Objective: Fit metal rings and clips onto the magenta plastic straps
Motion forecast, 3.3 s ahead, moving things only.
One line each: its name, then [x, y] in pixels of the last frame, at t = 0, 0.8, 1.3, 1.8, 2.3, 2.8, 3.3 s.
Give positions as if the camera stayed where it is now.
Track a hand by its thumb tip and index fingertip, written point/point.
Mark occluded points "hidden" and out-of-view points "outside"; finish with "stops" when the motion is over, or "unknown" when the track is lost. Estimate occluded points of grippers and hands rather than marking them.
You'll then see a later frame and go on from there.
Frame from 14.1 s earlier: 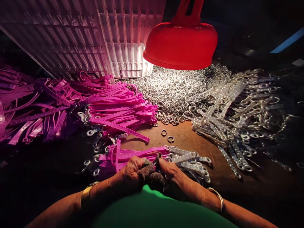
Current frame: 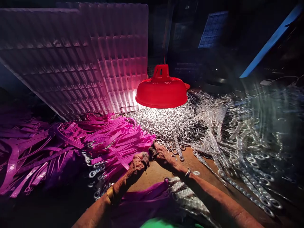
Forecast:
magenta strap with clip: [123, 163] [119, 195] [123, 197] [122, 204] [121, 208] [119, 199] [144, 202]
right hand: [153, 150]/[152, 154] [159, 224]/[160, 217] outside/[160, 220] [161, 214]/outside outside [163, 224]/[163, 222] [178, 202]/[176, 198]

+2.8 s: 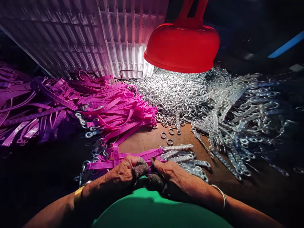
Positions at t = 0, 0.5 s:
magenta strap with clip: [116, 158] [139, 162]
left hand: [153, 169]/[143, 177] [119, 164]/[118, 168]
right hand: [156, 179]/[156, 178] [170, 165]/[169, 161]

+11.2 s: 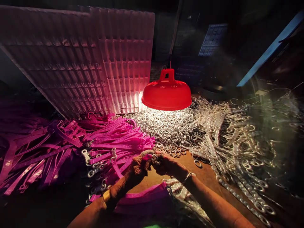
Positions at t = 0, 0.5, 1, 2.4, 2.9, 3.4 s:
magenta strap with clip: [118, 172] [117, 175] [115, 171] [119, 173] [114, 170] [117, 200]
small metal ring: [155, 158] [153, 158] [149, 156] [153, 157] [155, 174] [162, 210]
left hand: [152, 159]/[156, 159] [150, 159]/[149, 164] [145, 160]/[143, 166] [152, 157]/[151, 165] [153, 167]/[151, 175] [162, 208]/outside
right hand: [155, 157]/[151, 156] [150, 159]/[147, 157] [153, 160]/[150, 162] [153, 155]/[147, 156] [155, 182]/[150, 173] [159, 225]/[161, 221]

